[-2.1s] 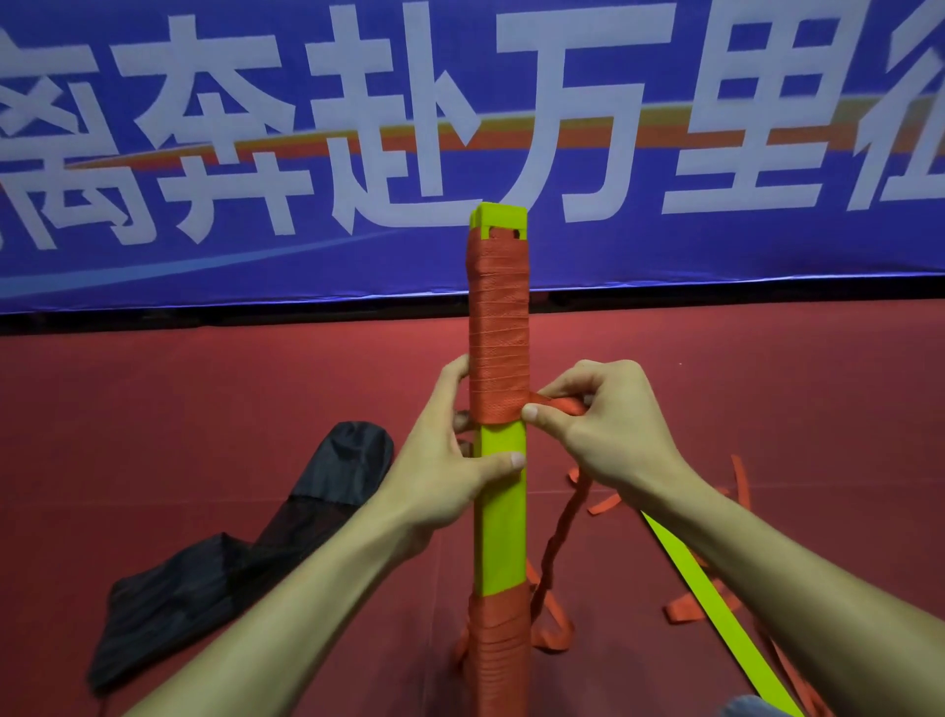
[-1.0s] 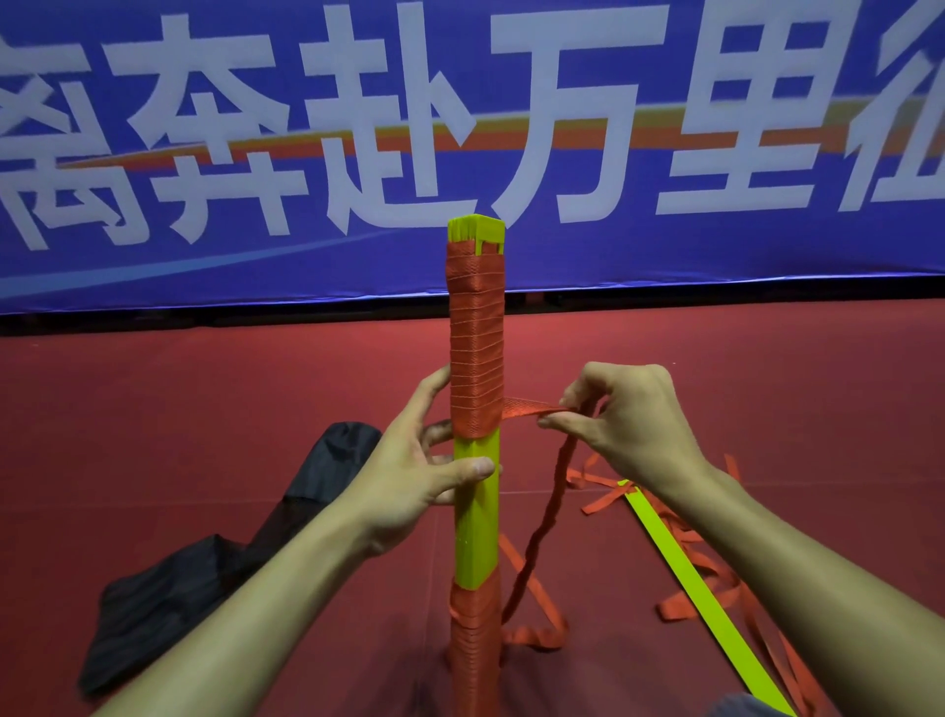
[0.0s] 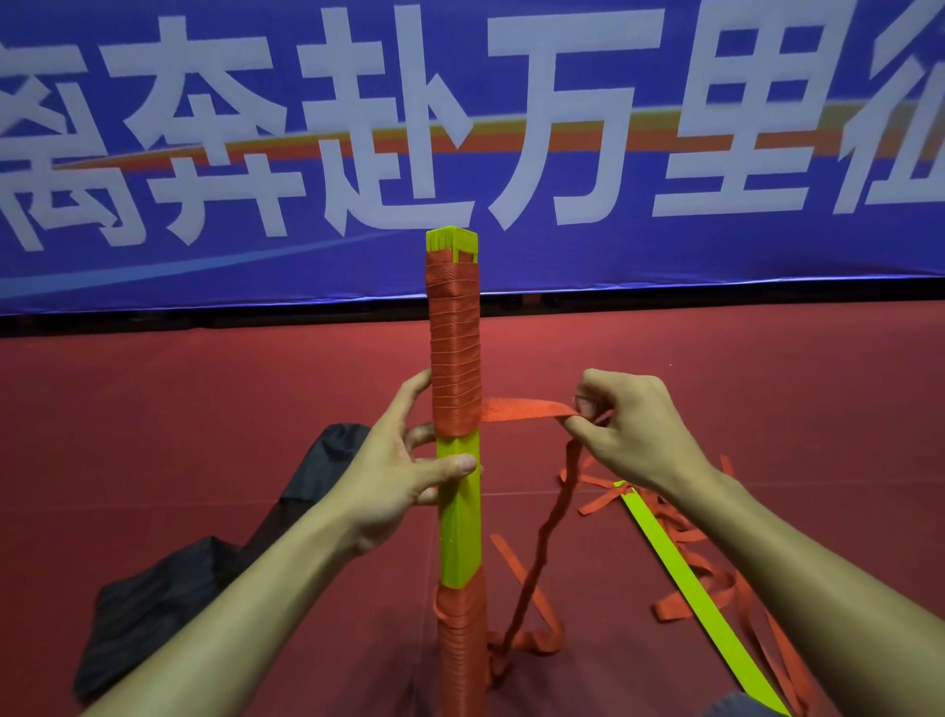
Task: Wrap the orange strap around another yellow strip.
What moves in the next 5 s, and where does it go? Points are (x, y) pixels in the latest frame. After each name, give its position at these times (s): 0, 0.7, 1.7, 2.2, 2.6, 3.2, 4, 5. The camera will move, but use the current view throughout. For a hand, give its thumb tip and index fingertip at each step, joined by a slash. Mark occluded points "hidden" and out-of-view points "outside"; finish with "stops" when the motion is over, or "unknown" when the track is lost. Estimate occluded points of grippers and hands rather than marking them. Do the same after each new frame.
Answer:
bundle of yellow strips with orange wrapping: (458, 454) (454, 451) (476, 445) (503, 450) (496, 447) (473, 449) (466, 448) (458, 440)
orange strap: (558, 409) (541, 421) (532, 414) (549, 402) (548, 398) (538, 410) stops
left hand: (476, 464)/(453, 370) (475, 464)/(451, 372) (518, 438)/(471, 341) (498, 466)/(492, 373) (522, 470)/(487, 358) (494, 468)/(470, 364) (486, 467)/(466, 369) (479, 453)/(450, 363)
right hand: (568, 415)/(592, 419) (540, 426)/(571, 422) (481, 409)/(539, 425) (512, 403)/(533, 412) (509, 395)/(523, 401) (529, 420)/(523, 406) (548, 422)/(583, 414) (529, 420)/(544, 407)

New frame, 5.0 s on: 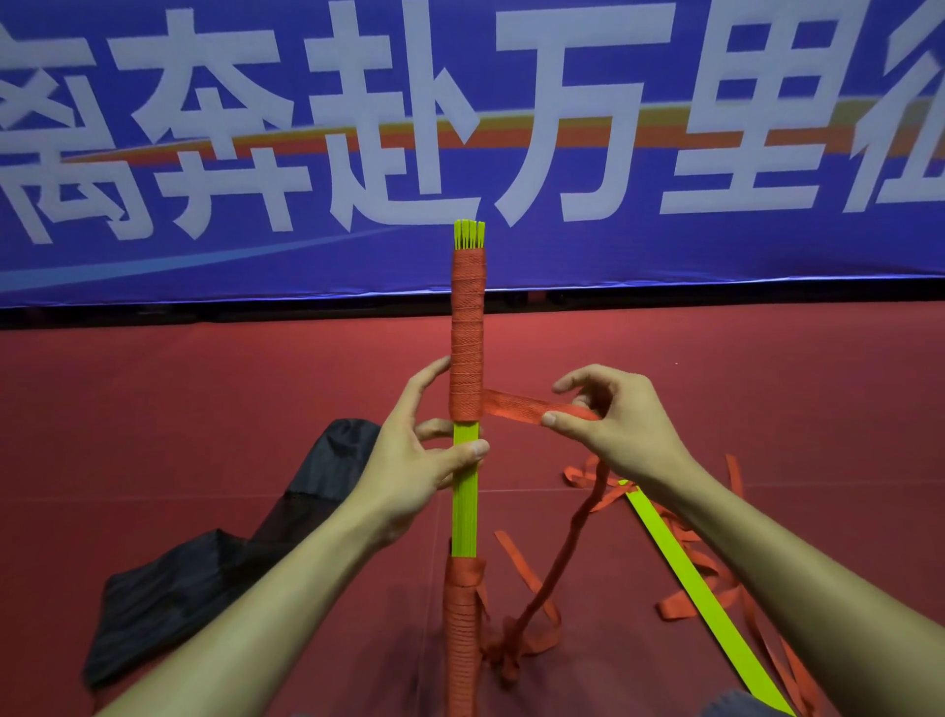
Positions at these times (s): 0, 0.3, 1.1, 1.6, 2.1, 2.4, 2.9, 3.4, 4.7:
bundle of yellow strips with orange wrapping: (467, 436) (473, 435) (501, 434) (511, 451) (475, 448) (476, 449) (468, 440) (476, 438) (510, 445)
orange strap: (549, 409) (550, 411) (558, 400) (566, 400) (550, 410) (563, 406) (560, 403) (548, 408) (564, 396)
left hand: (488, 450)/(460, 359) (505, 442)/(464, 354) (520, 460)/(498, 366) (531, 480)/(501, 355) (499, 470)/(470, 359) (497, 476)/(472, 362) (490, 466)/(459, 357) (493, 459)/(468, 358) (523, 479)/(496, 351)
right hand: (538, 417)/(554, 404) (524, 410)/(571, 428) (515, 391)/(551, 414) (523, 399)/(554, 411) (551, 428)/(555, 406) (565, 419)/(596, 409) (558, 422)/(605, 419) (552, 408)/(560, 408) (525, 395)/(551, 406)

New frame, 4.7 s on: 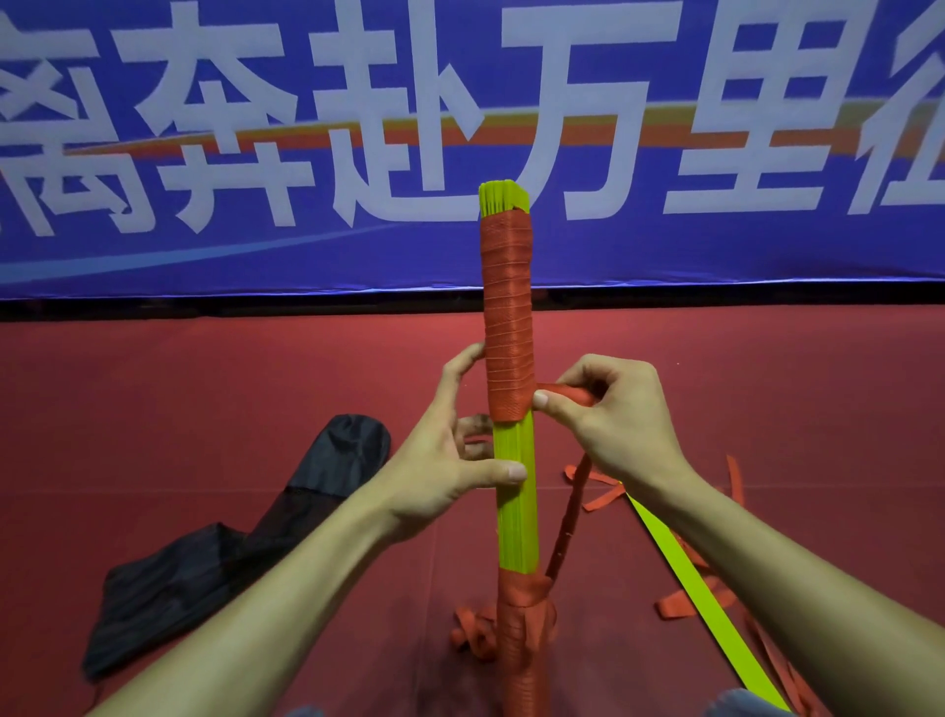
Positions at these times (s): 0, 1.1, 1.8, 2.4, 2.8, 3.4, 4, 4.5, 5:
bundle of yellow strips with orange wrapping: (514, 441) (502, 433) (510, 434) (490, 440) (485, 437) (475, 437) (471, 437) (481, 436) (500, 433)
orange strap: (569, 393) (555, 408) (567, 397) (550, 405) (558, 406) stops
left hand: (526, 475)/(501, 346) (540, 453)/(495, 338) (516, 459)/(502, 357) (500, 464)/(480, 364) (495, 458)/(479, 362) (494, 465)/(464, 366) (479, 457)/(458, 367) (497, 451)/(470, 357) (527, 438)/(498, 339)
right hand: (529, 392)/(555, 403) (506, 405)/(540, 416) (521, 398)/(533, 401) (543, 416)/(552, 407) (562, 415)/(592, 417) (568, 414)/(605, 421) (558, 405)/(593, 422) (535, 410)/(570, 420) (500, 402)/(570, 420)

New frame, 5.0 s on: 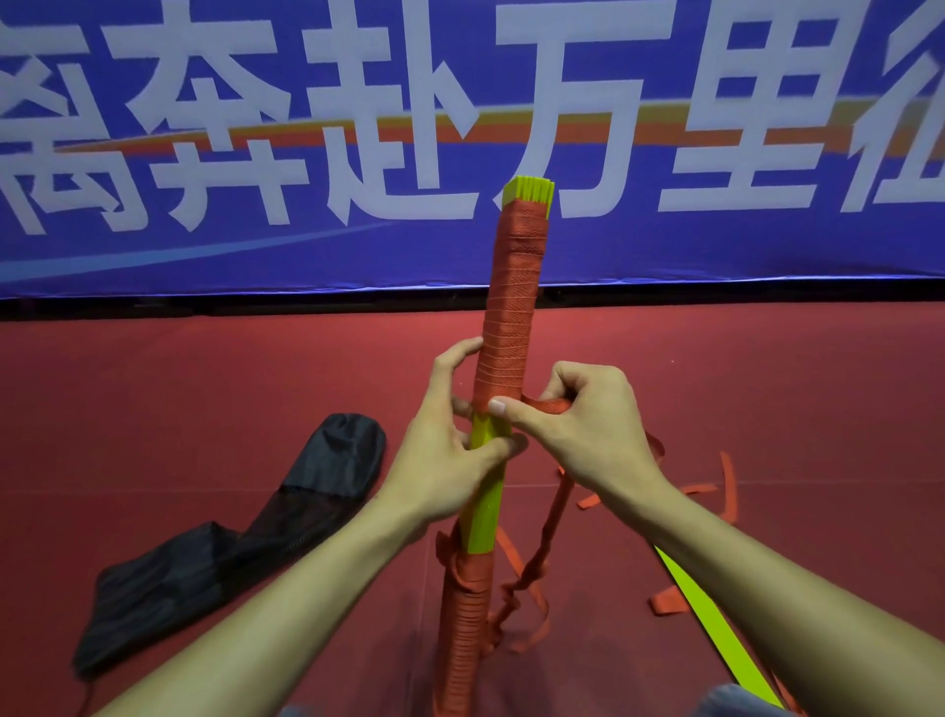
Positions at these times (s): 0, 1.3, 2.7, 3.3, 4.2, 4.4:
bundle of yellow strips with orange wrapping: (490, 430) (496, 439) (476, 435) (469, 431) (483, 440) (491, 440)
left hand: (518, 436)/(489, 337) (489, 469)/(487, 357) (493, 460)/(468, 350) (484, 456)/(461, 351) (534, 461)/(490, 373) (517, 459)/(493, 365)
right hand: (490, 399)/(560, 417) (511, 397)/(520, 404) (546, 409)/(583, 418) (530, 398)/(569, 416) (488, 413)/(521, 413) (498, 408)/(526, 406)

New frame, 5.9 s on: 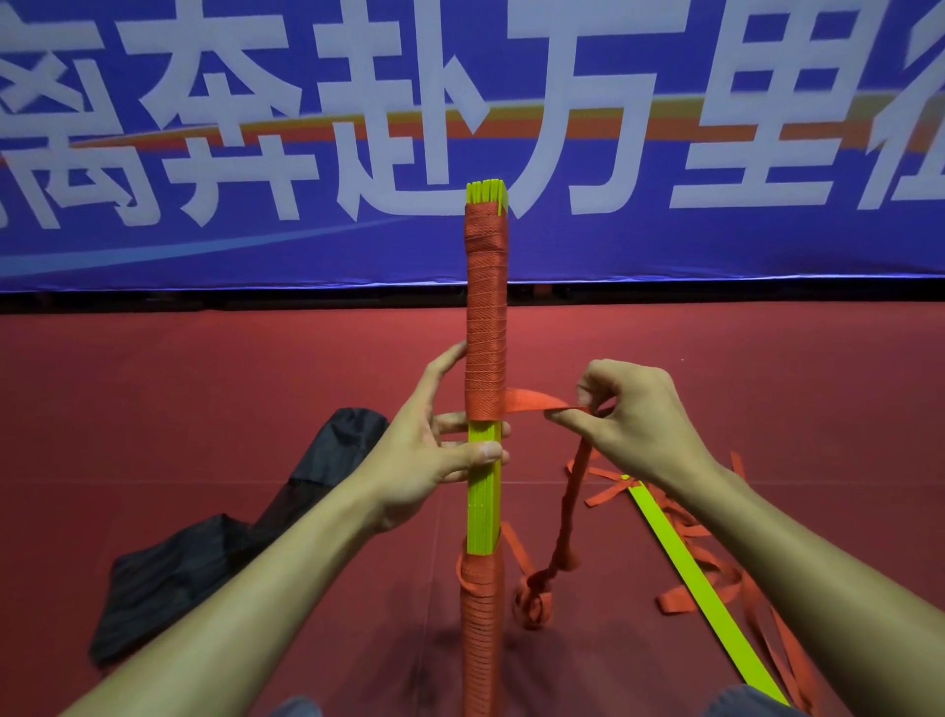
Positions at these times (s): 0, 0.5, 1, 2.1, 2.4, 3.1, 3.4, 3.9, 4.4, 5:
bundle of yellow strips with orange wrapping: (484, 433) (480, 431) (489, 436) (504, 438) (504, 436) (486, 430) (481, 429) (474, 424) (483, 422) (499, 421)
left hand: (507, 455)/(481, 342) (503, 455)/(473, 346) (521, 458)/(480, 342) (515, 461)/(495, 349) (516, 456)/(500, 349) (507, 450)/(481, 345) (501, 449)/(477, 349) (494, 443)/(469, 351) (526, 428)/(473, 343) (518, 439)/(502, 367)
right hand: (545, 410)/(587, 412) (544, 413)/(587, 418) (526, 413)/(555, 426) (520, 397)/(534, 399) (529, 408)/(536, 401) (545, 411)/(587, 414) (559, 412)/(603, 415) (548, 407)/(567, 385) (500, 402)/(565, 423) (520, 391)/(547, 410)

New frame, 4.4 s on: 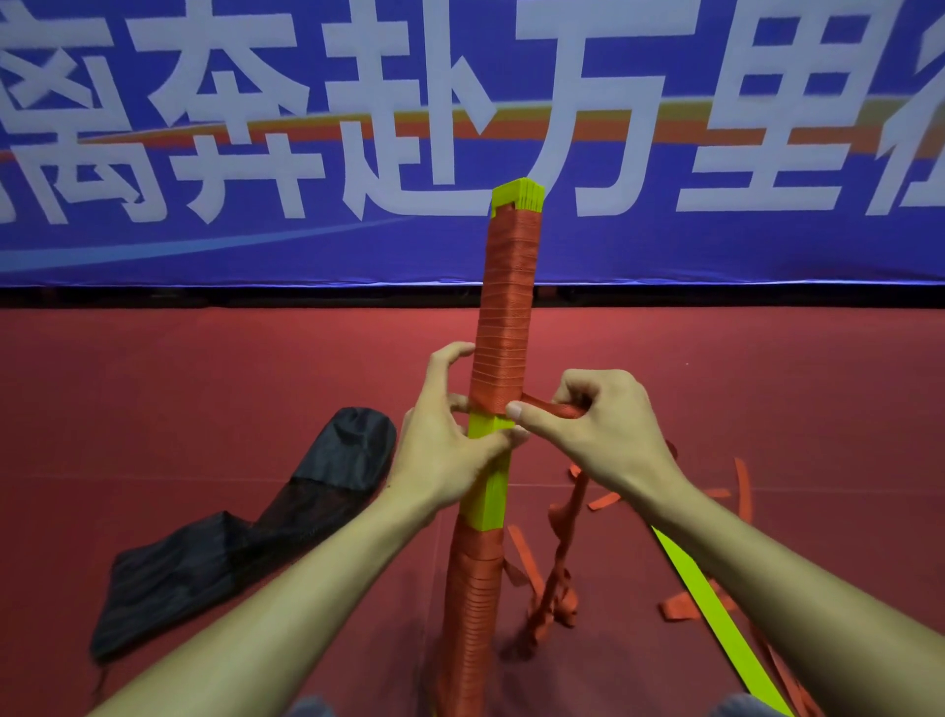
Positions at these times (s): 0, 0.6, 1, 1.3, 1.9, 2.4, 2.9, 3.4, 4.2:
bundle of yellow strips with orange wrapping: (490, 424) (506, 423) (517, 432) (512, 431) (483, 426) (484, 426) (493, 430) (500, 428) (514, 439)
orange strap: (555, 408) (569, 400) (575, 396) (566, 401) (554, 399) (557, 404) (557, 412) (560, 403) (569, 400)
left hand: (534, 431)/(482, 345) (525, 442)/(510, 370) (533, 466)/(509, 352) (530, 458)/(509, 348) (500, 449)/(479, 354) (498, 448)/(480, 360) (526, 451)/(489, 356) (562, 444)/(494, 340) (526, 479)/(505, 348)
right hand: (508, 405)/(573, 427) (528, 394)/(555, 414) (534, 392)/(543, 399) (535, 405)/(546, 405) (559, 409)/(591, 407) (565, 423)/(604, 424) (536, 408)/(556, 411) (511, 391)/(553, 416) (530, 400)/(548, 404)

